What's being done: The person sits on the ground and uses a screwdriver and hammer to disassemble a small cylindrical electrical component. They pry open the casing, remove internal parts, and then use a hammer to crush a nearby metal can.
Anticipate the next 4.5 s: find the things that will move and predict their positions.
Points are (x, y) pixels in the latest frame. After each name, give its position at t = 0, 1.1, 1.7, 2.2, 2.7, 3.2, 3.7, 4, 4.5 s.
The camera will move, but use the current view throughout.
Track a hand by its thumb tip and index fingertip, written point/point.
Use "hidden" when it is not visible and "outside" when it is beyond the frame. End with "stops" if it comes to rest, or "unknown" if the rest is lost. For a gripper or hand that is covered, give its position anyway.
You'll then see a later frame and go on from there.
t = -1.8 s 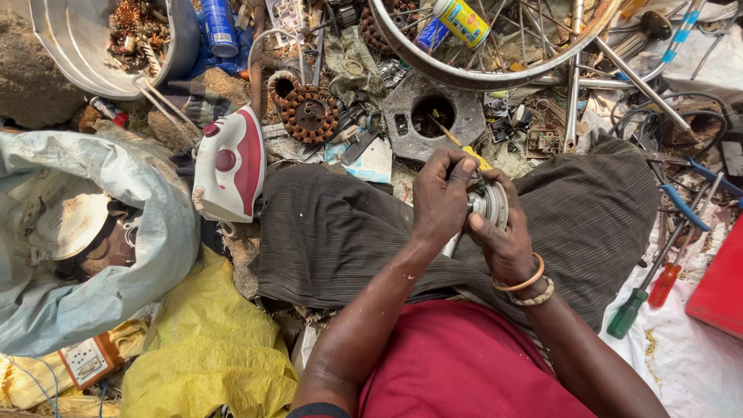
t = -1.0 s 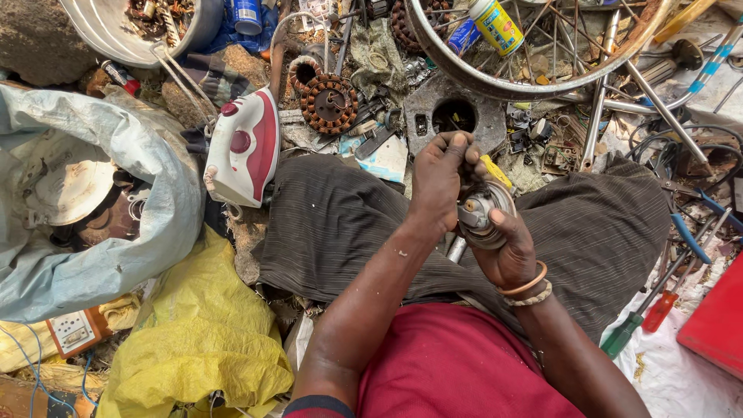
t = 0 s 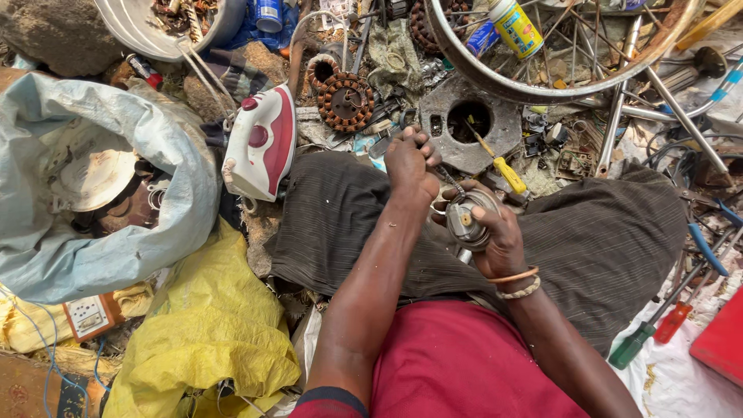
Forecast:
round metal cap component: (471, 218) (587, 208) (546, 203) (535, 213) (523, 224) (446, 251) (401, 191) (407, 157) (404, 156)
yellow-handled screwdriver: (493, 157) (493, 157) (493, 157) (493, 157) (493, 157) (493, 157) (498, 160) (505, 185) (479, 217)
black rubber gasket ring: (446, 176) hidden hidden hidden (103, 165) stops
right hand: (481, 211)/(464, 185) (638, 194)/(599, 153) (592, 181)/(542, 147) (575, 195)/(528, 168) (564, 209)/(518, 178) (470, 220)/(449, 214) (491, 171)/(515, 168) (511, 209)/(510, 205) (491, 245)/(495, 224)

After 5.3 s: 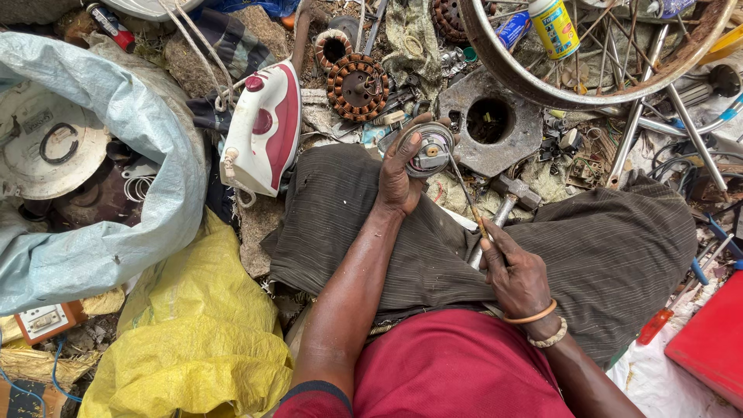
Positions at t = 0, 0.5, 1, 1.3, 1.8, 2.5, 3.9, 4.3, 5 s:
round metal cap component: (426, 150) (426, 150) (429, 157) (430, 163) (441, 182) (429, 166) (448, 170) (448, 173) (446, 176)
yellow-handled screwdriver: (478, 219) (479, 214) (501, 212) (510, 208) (529, 190) (506, 196) (533, 212) (532, 214) (537, 224)
left hand: (416, 140)/(429, 119) (420, 142)/(431, 122) (429, 146)/(441, 128) (427, 149)/(444, 134) (442, 157)/(463, 155) (413, 145)/(451, 136) (426, 143)/(469, 149) (428, 147)/(469, 155) (426, 146)/(472, 157)
right hand: (480, 247)/(482, 221) (486, 242)/(484, 219) (513, 230)/(510, 214) (525, 228)/(517, 211) (553, 206)/(538, 188) (509, 211)/(509, 196) (531, 223)/(534, 213) (526, 222)/(529, 211) (534, 231)/(535, 218)

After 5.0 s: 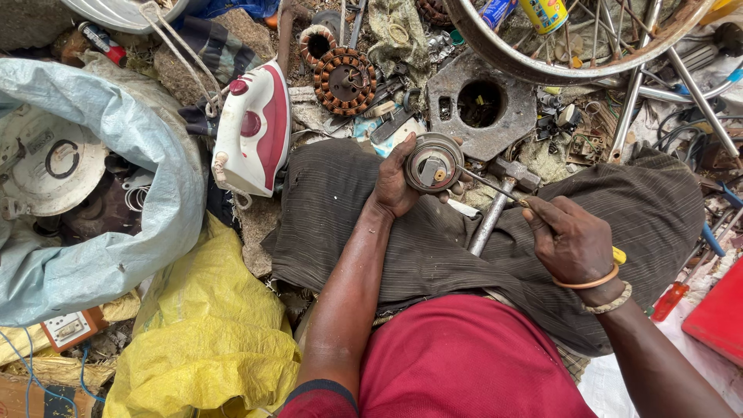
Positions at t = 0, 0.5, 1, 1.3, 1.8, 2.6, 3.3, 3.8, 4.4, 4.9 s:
round metal cap component: (433, 164) (435, 166) (450, 160) (437, 159) (448, 221) (453, 185) (447, 185) stops
yellow-handled screwdriver: (528, 206) (526, 205) (522, 196) (510, 195) (523, 195) (474, 190) (468, 194) (466, 195) (467, 187) (461, 203)
left hand: (409, 135)/(459, 142) (417, 136)/(461, 147) (417, 144)/(455, 124) (403, 135)/(450, 127) (459, 162)/(480, 216) (435, 144)/(463, 157) (436, 145)/(445, 147) (438, 145)/(445, 150) (440, 144)/(461, 165) (438, 140)/(461, 161)
right hand: (527, 213)/(528, 199) (521, 208)/(522, 195) (515, 201)/(513, 189) (512, 205)/(512, 192) (522, 209)/(495, 190) (440, 209)/(456, 165) (445, 210)/(446, 169) (436, 207)/(447, 165) (439, 200)/(448, 165) (442, 205)/(442, 170)

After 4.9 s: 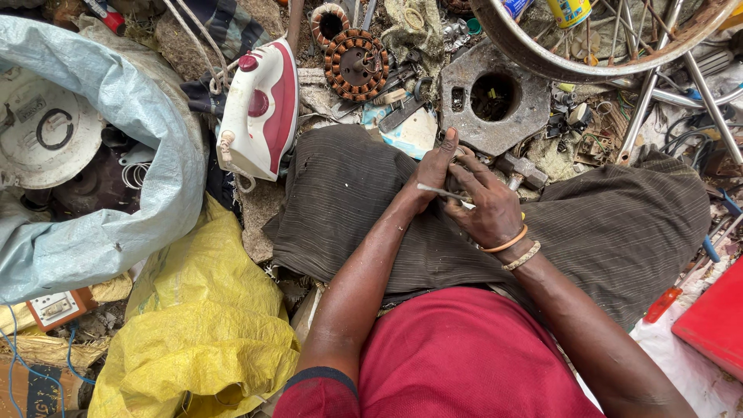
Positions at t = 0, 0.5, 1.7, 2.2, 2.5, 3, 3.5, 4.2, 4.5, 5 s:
round metal cap component: (457, 178) (451, 168) (435, 145) (432, 142) (423, 138) (456, 155) (454, 150) (463, 169) stops
yellow-handled screwdriver: (471, 201) (516, 185) (488, 214) (478, 207) (466, 199) (565, 190) (507, 196) (491, 175) (490, 181) (485, 176)
left hand: (451, 135)/(470, 159) (447, 138)/(473, 142) (428, 130)/(440, 109) (422, 129)/(427, 106) (416, 130)/(419, 105) (447, 138)/(475, 122) (433, 130)/(464, 111) (439, 130)/(472, 137) stops
right hand: (451, 202)/(454, 166) (490, 190)/(508, 153) (476, 213)/(477, 192) (467, 206)/(470, 189) (455, 201)/(457, 182) (541, 195)/(510, 170) (488, 191)/(490, 171) (451, 192)/(469, 146) (450, 191)/(470, 151) (445, 190)/(474, 151)

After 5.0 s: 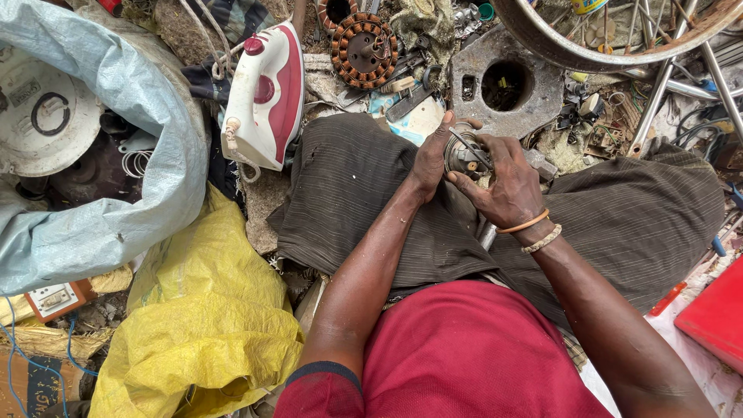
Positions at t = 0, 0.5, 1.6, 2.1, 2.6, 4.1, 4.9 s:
round metal cap component: (469, 157) (471, 157) (476, 157) (443, 129) (441, 129) (448, 132) (474, 153)
yellow-handled screwdriver: (491, 167) (495, 167) (509, 175) (506, 208) (532, 208) (518, 161) (504, 160)
left hand: (443, 118)/(476, 127) (453, 121)/(481, 129) (461, 141)/(485, 125) (421, 115)/(453, 88) (426, 118)/(443, 92) (434, 119)/(452, 96) (442, 115)/(478, 120)
right hand: (450, 182)/(480, 142) (461, 180)/(484, 144) (471, 180)/(497, 131) (487, 214)/(479, 178) (486, 190)/(480, 164) (472, 169)/(500, 131) (458, 179)/(471, 129)

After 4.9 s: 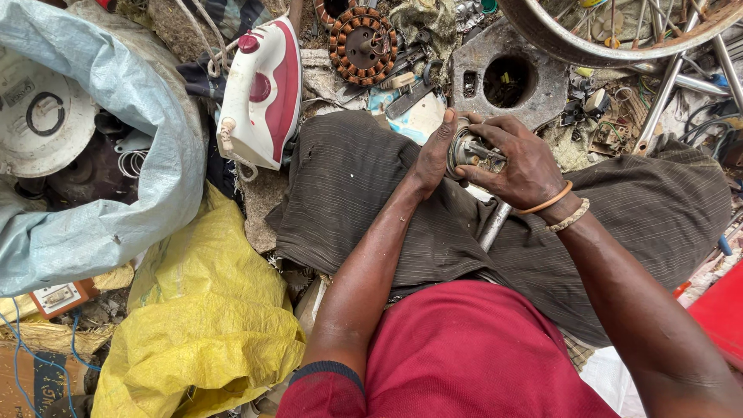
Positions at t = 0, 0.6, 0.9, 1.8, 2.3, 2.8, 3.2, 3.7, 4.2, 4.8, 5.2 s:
round metal cap component: (475, 153) (467, 160) (469, 163) (476, 163) (451, 146) (446, 143) (441, 140) (450, 170) (414, 166) (442, 152) (503, 125)
yellow-handled screwdriver: (505, 160) (507, 171) (514, 171) (515, 174) (531, 151) (585, 154) (622, 156) (663, 159) stops
thin metal ring: hidden hidden hidden (466, 159) (513, 146) (270, 169) outside outside hidden hidden hidden
red-handled screwdriver: (684, 286) (684, 286) (684, 286) (684, 286) (684, 286) (684, 286) (684, 286) (684, 286) (684, 286) (696, 298) (720, 292)
left hand: (443, 115)/(480, 119) (451, 112)/(479, 140) (464, 120)/(482, 131) (461, 124)/(485, 132) (429, 117)/(462, 109) (430, 111)/(465, 95) (401, 111)/(464, 96) (423, 141)/(475, 131) (384, 145)/(419, 128) (427, 129)/(456, 118) (515, 121)/(503, 119)
right hand: (459, 179)/(472, 129) (477, 185)/(458, 148) (480, 193)/(471, 138) (464, 188)/(484, 138) (495, 154)/(526, 127) (329, 155)/(332, 90) (667, 128)/(674, 125) (544, 184)/(568, 155) (469, 291)/(476, 259) (685, 302)/(705, 301) (703, 300)/(714, 311)

